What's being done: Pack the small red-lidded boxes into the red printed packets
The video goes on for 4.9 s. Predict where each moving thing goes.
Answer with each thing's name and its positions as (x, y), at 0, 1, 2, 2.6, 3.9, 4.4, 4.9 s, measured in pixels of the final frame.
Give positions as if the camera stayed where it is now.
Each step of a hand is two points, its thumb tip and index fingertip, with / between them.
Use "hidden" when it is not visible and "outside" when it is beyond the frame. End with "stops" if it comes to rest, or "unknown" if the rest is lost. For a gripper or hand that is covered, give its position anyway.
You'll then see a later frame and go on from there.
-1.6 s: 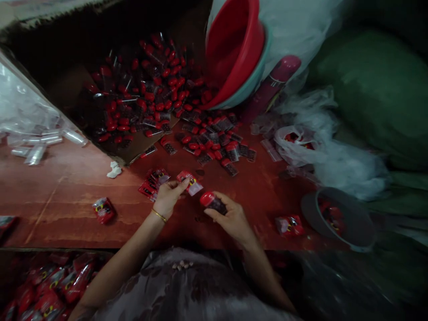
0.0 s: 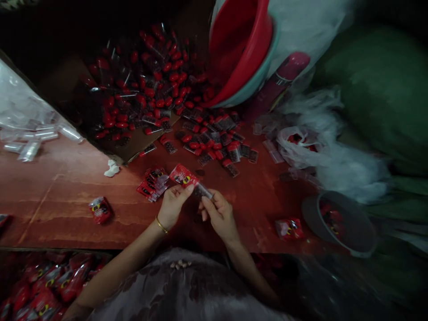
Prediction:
red printed packet: (185, 177) (167, 188) (97, 201) stops
red printed packet: hidden hidden (159, 176) (180, 173) (186, 183) (189, 189) (192, 189)
small red-lidded box: (231, 168) (231, 168) (218, 182) (224, 182) (214, 200) (206, 204) (203, 210)
left hand: (193, 186)/(196, 188) (178, 199)/(184, 200) (164, 176)/(164, 171) (181, 181)/(180, 176) (188, 180)/(185, 186) (193, 183)/(190, 190) (192, 181)/(190, 191)
right hand: (203, 198)/(201, 196) (170, 202)/(180, 192) (217, 185)/(219, 174) (187, 178)/(183, 187) (223, 201)/(215, 199) (216, 208)/(209, 205) (212, 210)/(205, 211)

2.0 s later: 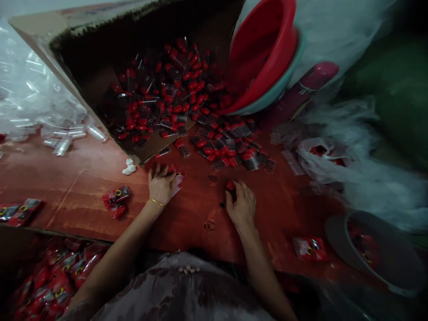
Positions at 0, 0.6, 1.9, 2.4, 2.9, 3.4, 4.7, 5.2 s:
red printed packet: (174, 178) (197, 176) (204, 186) (208, 192) (210, 192) (214, 192) (199, 189) (170, 195)
small red-lidded box: (231, 189) (238, 190) (227, 207) (219, 210) (215, 216) (219, 214) hidden hidden
left hand: (176, 179)/(177, 174) (195, 185)/(194, 180) (203, 184)/(198, 190) (208, 188)/(203, 195) (206, 186)/(203, 195) (215, 199)/(213, 199) (209, 194)/(213, 198) (182, 200)/(185, 200)
right hand: (229, 192)/(233, 182) (200, 182)/(196, 191) (237, 210)/(228, 206) (229, 216)/(222, 212) (225, 217)/(217, 217) (227, 214)/(218, 216) (211, 204)/(205, 199) (180, 202)/(191, 200)

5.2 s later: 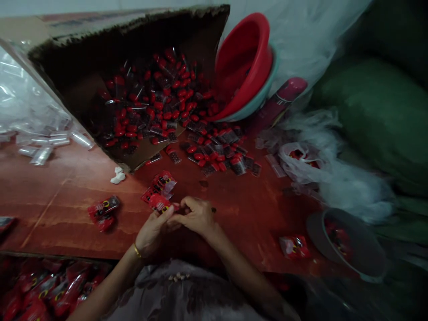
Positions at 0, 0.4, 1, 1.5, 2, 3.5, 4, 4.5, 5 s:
red printed packet: (161, 204) (114, 191) stops
red printed packet: hidden hidden (171, 180) (179, 181) (188, 183) (196, 190) (195, 192) (195, 186) (192, 187)
small red-lidded box: hidden hidden (217, 203) (223, 197) (223, 197) (209, 213) (209, 207) (206, 203) (204, 203)
left hand: (174, 207)/(177, 207) (126, 199)/(139, 196) (172, 182)/(172, 176) (178, 183)/(179, 177) (191, 187)/(191, 189) (198, 188)/(195, 196) (201, 193)/(198, 193) (197, 193)/(202, 199) (198, 193)/(202, 198)
right hand: (172, 209)/(183, 207) (205, 184)/(206, 176) (211, 203)/(214, 192) (191, 192)/(190, 185) (195, 187)/(193, 198) (214, 217)/(212, 212) (214, 212)/(212, 208) (208, 208)/(206, 205) (204, 208)/(203, 207)

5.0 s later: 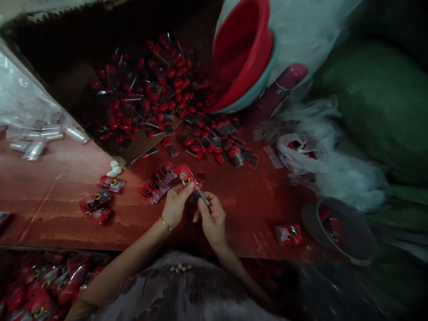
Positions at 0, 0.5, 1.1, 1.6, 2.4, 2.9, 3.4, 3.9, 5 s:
red printed packet: (188, 178) (191, 177) (191, 178) (185, 181) (124, 189) (88, 191) stops
left hand: (195, 185)/(198, 189) (199, 183)/(202, 185) (199, 190)/(202, 196) (194, 185)/(196, 193) (130, 188)/(136, 192) (166, 178)/(164, 169) (170, 176)/(172, 172) (148, 177)/(147, 173) (166, 169)/(169, 167)
right hand: (201, 199)/(200, 198) (201, 198)/(199, 197) (201, 194)/(200, 194) (193, 198)/(191, 194) (160, 170)/(168, 160) (197, 168)/(194, 159) (198, 183)/(197, 176) (197, 197)/(194, 193) (206, 194)/(202, 193)

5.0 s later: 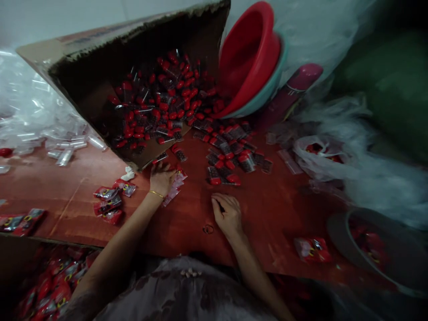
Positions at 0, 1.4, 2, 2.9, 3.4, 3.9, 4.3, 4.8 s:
red printed packet: (175, 181) (184, 182) (188, 187) (190, 192) (187, 191) (194, 193) (194, 197) (194, 188)
small red-lidded box: (214, 176) (214, 176) hidden hidden (207, 198) (214, 214) (211, 210) (212, 203)
left hand: (175, 174)/(178, 173) (188, 183)/(186, 182) (188, 183)/(185, 187) (189, 189)/(186, 193) (182, 186)/(181, 190) (190, 188)/(190, 192) (192, 193)/(192, 193) (202, 200)/(197, 197)
right hand: (215, 200)/(210, 198) (192, 183)/(189, 195) (218, 193)/(207, 180) (203, 193)/(199, 198) (203, 204)/(205, 191) (213, 222)/(214, 206) (209, 218)/(211, 204) (207, 208)/(210, 195)

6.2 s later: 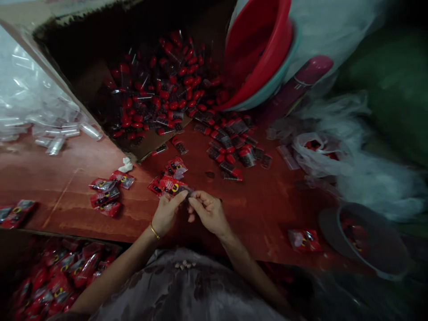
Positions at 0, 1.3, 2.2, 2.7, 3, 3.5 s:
red printed packet: (174, 186) (123, 194) (106, 206) stops
red printed packet: hidden hidden (179, 166) (197, 171) (196, 181) (198, 181)
small red-lidded box: (232, 174) (232, 174) (240, 179) stops
left hand: (187, 192)/(189, 197) (128, 195)/(136, 193) (184, 173)/(186, 170) (199, 183)/(197, 175) (204, 186)/(201, 190) (202, 181)/(196, 183)
right hand: (190, 198)/(191, 204) (193, 183)/(198, 177) (222, 191)/(218, 185) (205, 179)/(198, 182) (206, 185)/(205, 198) (224, 181)/(234, 179)

